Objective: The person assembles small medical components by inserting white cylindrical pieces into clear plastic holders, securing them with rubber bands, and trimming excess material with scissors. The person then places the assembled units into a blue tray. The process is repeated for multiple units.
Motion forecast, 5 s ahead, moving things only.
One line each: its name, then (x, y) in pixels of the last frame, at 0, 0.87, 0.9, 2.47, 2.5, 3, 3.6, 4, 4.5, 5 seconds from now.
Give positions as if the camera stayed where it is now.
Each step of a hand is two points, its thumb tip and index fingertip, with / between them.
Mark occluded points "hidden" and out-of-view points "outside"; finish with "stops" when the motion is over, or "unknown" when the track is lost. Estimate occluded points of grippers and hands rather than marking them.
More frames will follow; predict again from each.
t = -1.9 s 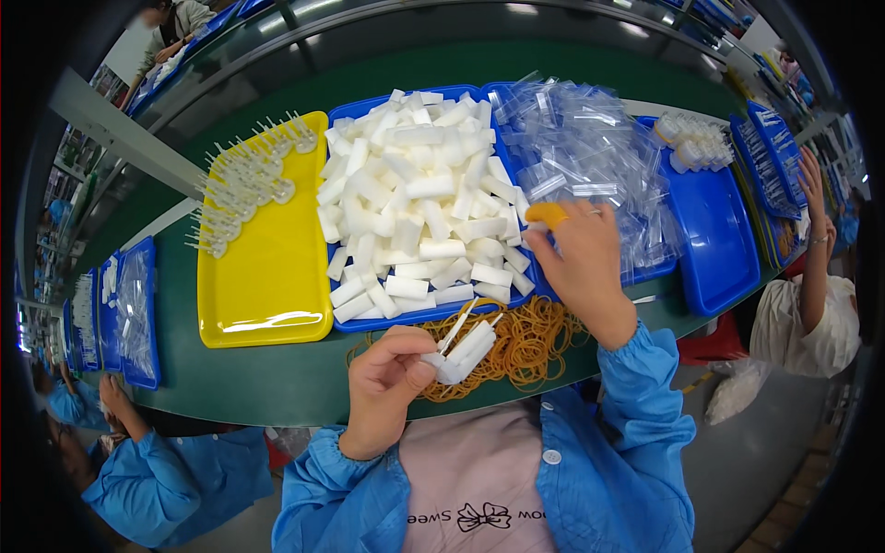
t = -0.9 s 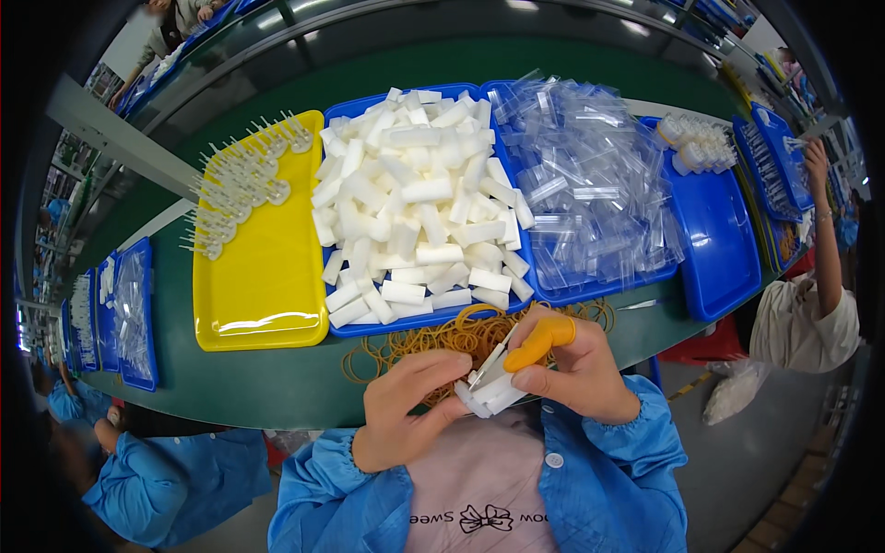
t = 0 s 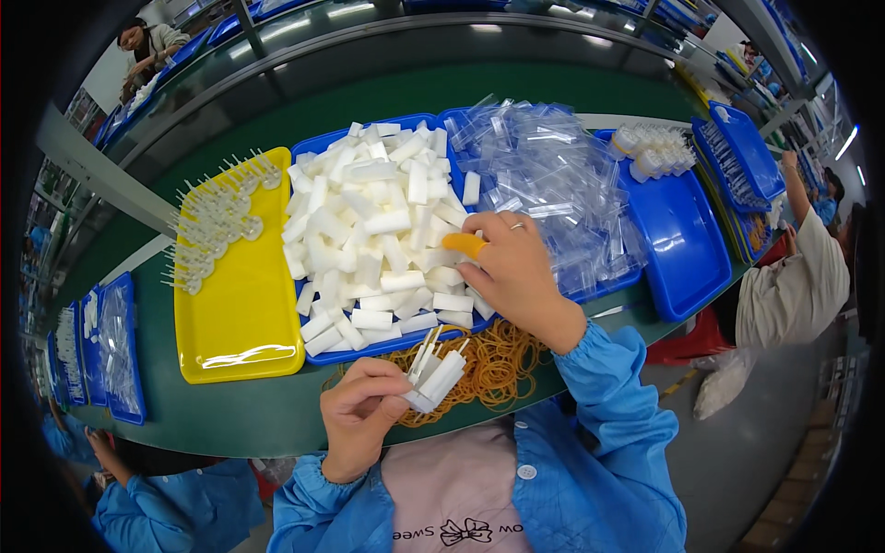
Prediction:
white plastic pronged holder: (426, 384) (421, 380) (421, 380) (475, 412) (476, 412) (476, 410) (471, 415) (453, 413) (422, 377) (451, 395)
white foam piece: hidden (549, 304) (549, 304) (515, 339) (515, 338) (510, 344) (490, 413) (466, 412) (436, 370) (467, 389)
white foam piece: (455, 318) (455, 318) (455, 318) (455, 318) (455, 318) (455, 318) (455, 318) (455, 318) (467, 311) (493, 325)
left hand: (409, 402)/(406, 387) (402, 395)/(401, 380) (401, 394)/(400, 380) (456, 439)/(460, 431) (456, 439)/(460, 431) (456, 433)/(459, 427) (460, 435)/(454, 408) (431, 427)/(430, 405) (408, 401)/(408, 380) (431, 416)/(443, 403)
right hand: (467, 267)/(469, 255) (564, 286)/(531, 248) (567, 286)/(533, 248) (539, 320)/(516, 289) (539, 320)/(516, 288) (537, 333)/(504, 307) (500, 407)/(500, 383) (479, 405)/(468, 387) (486, 318)/(485, 297) (513, 308)/(500, 300)

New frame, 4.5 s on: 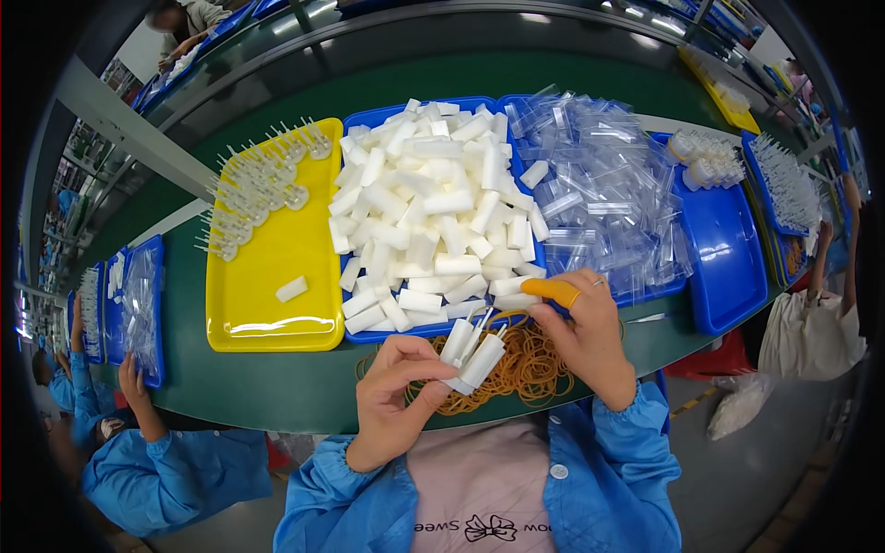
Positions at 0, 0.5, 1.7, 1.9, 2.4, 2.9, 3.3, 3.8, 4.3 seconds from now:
white plastic pronged holder: (466, 365) (494, 386) (498, 392) (495, 399) (492, 376) (501, 378) (513, 382) (510, 382) (518, 391)
white foam piece: (481, 359) (510, 382) hidden hidden hidden hidden hidden hidden hidden
white foam piece: (517, 301) (545, 319) (521, 384) (508, 402) (515, 383) (522, 383) hidden hidden hidden
left hand: (447, 389)/(451, 368) (470, 406)/(486, 395) (465, 405)/(482, 380) (466, 409)/(469, 373) (466, 390)/(449, 360) (467, 392)/(463, 376) (480, 410)/(453, 352) (496, 405)/(492, 358) (490, 414)/(500, 392)
right hand: (535, 310)/(537, 290) (567, 303)/(554, 294) (544, 363)/(536, 352) (524, 391)/(525, 377) (532, 359)/(527, 346) (535, 356)/(530, 344) (552, 344)/(541, 334) (549, 346)/(537, 335) (557, 376)/(548, 359)

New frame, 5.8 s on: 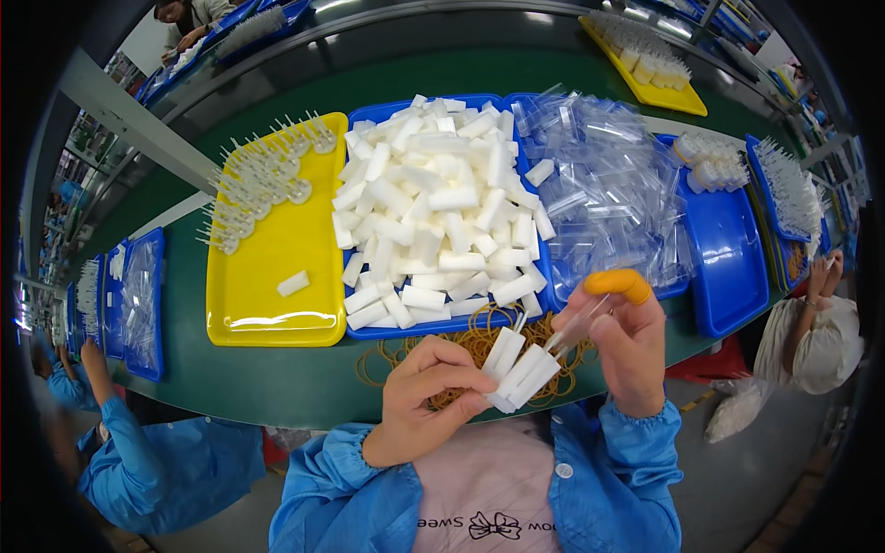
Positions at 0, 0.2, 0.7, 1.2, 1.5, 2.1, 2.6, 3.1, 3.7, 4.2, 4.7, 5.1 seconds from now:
white plastic pronged holder: (513, 379) (514, 379) (520, 388) (520, 385) (525, 394) (533, 402) (522, 402) (511, 406) (486, 360) (488, 356) (501, 372) (505, 376)
clear plastic sleeve: (578, 326) (575, 335) (576, 351) (579, 338) (583, 346) (580, 361) (569, 370) (534, 408) (503, 374) (505, 371) (521, 389) (522, 391)
clear plastic sleeve: hidden hidden hidden hidden hidden hidden hidden hidden hidden (613, 277) (588, 333) (571, 352)
left hand: (486, 400)/(490, 381) (489, 403)/(490, 378) (493, 411)/(494, 391) (493, 409)/(492, 389) (498, 410)/(517, 373) (504, 424)/(525, 368) (496, 422)/(500, 362) (489, 432)/(483, 372) (479, 397)/(454, 324) (481, 392)/(454, 318) (499, 414)/(485, 341) (501, 416)/(487, 343)
right hand: (596, 327)/(589, 281) (589, 340)/(584, 290) (590, 346)/(587, 306) (596, 344)/(604, 281) (600, 352)/(611, 284) (595, 364)/(593, 302) (598, 376)/(590, 330) (553, 414)/(554, 377) (602, 272)/(624, 233) (604, 275)/(613, 236) (595, 349)/(616, 302) (585, 363)/(592, 328)

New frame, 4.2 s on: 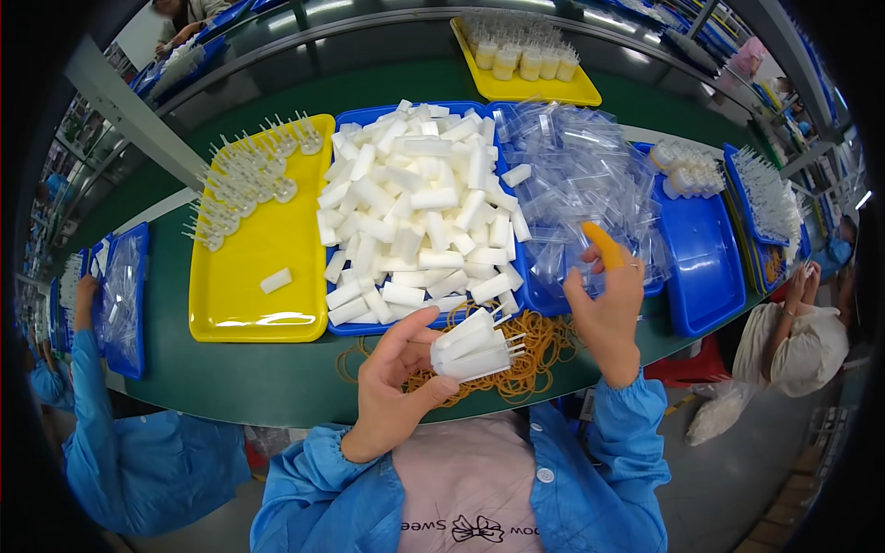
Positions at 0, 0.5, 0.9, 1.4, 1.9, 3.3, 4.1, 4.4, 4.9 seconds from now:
white plastic pronged holder: (467, 350) (481, 364) (484, 368) (488, 367) (486, 375) (472, 347) (488, 371) (474, 347) (460, 341)
clear plastic sleeve: (484, 364) (501, 380) (501, 382) hidden hidden hidden hidden hidden hidden
clear plastic sleeve: (589, 276) (565, 324) (548, 343) (552, 341) (539, 364) (528, 352) (505, 383) (491, 363) (478, 356)
left hand: (460, 384)/(435, 312) (479, 406)/(465, 333) (481, 408)/(467, 336) (484, 407)/(482, 349) (479, 406)/(493, 372) (467, 382)/(456, 342) (475, 406)/(463, 357) (457, 379)/(443, 333) (439, 369)/(428, 328)
right hand: (580, 275)/(589, 236) (572, 341)/(591, 294) (563, 354)/(569, 319) (568, 361)/(574, 325) (564, 373)/(572, 348) (566, 363)/(567, 335) (526, 389)/(536, 367) (542, 348)/(546, 320) (541, 285)/(555, 254)

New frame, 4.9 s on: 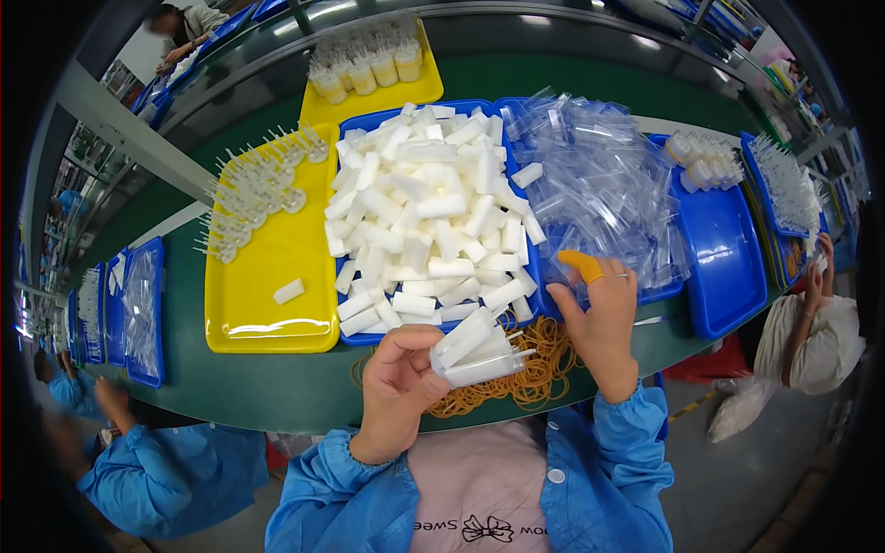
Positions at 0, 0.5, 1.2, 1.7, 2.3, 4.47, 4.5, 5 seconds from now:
white plastic pronged holder: (470, 353) (482, 358) (498, 367) (509, 377) (496, 367) (456, 334) (456, 334) (492, 361)
clear plastic sleeve: hidden (581, 307) (558, 352) (560, 356) (543, 368) (476, 347) (476, 346) hidden
left hand: (448, 381)/(437, 340) (469, 390)/(455, 336) (489, 408)/(484, 355) (493, 413)/(506, 363) (487, 405)/(494, 364) (434, 368)/(412, 303) (434, 368)/(412, 303) (476, 396)/(458, 342)
right hand: (556, 289)/(570, 257) (598, 311)/(595, 293) (579, 322)/(579, 324) (580, 334)/(588, 335) (577, 341)/(579, 339) (566, 300)/(573, 278) (563, 299)/(570, 278) (596, 321)/(627, 256)

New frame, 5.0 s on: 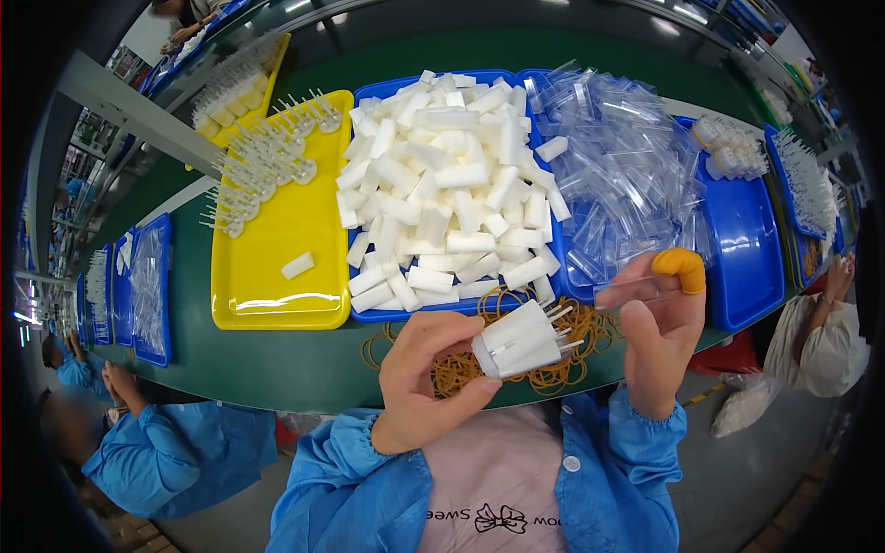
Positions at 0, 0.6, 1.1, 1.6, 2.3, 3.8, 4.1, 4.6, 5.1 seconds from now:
white plastic pronged holder: (512, 344) (505, 344) (513, 351) (521, 364) (521, 332) (486, 324) (508, 339) (521, 347) (534, 357)
clear plastic sleeve: (629, 292) (569, 324) (587, 314) (584, 330) (581, 320) (506, 334) hidden hidden hidden
clear plastic sleeve: hidden hidden hidden hidden hidden (616, 248) (606, 287) (587, 308) (605, 336)
left hand: (492, 381)/(476, 322) (490, 382)/(476, 337) (495, 385)/(489, 328) (498, 400)/(515, 341) (499, 370)/(494, 322) (460, 355)/(451, 307) (489, 381)/(472, 334) (502, 388)/(502, 325) (505, 396)/(524, 342)
right hand: (623, 306)/(657, 238) (591, 333)/(579, 299) (596, 323)/(604, 280) (596, 342)/(610, 293) (606, 316)/(609, 286) (607, 265)/(616, 236) (624, 298)/(632, 246) (602, 316)/(609, 267) (617, 352)/(643, 295)

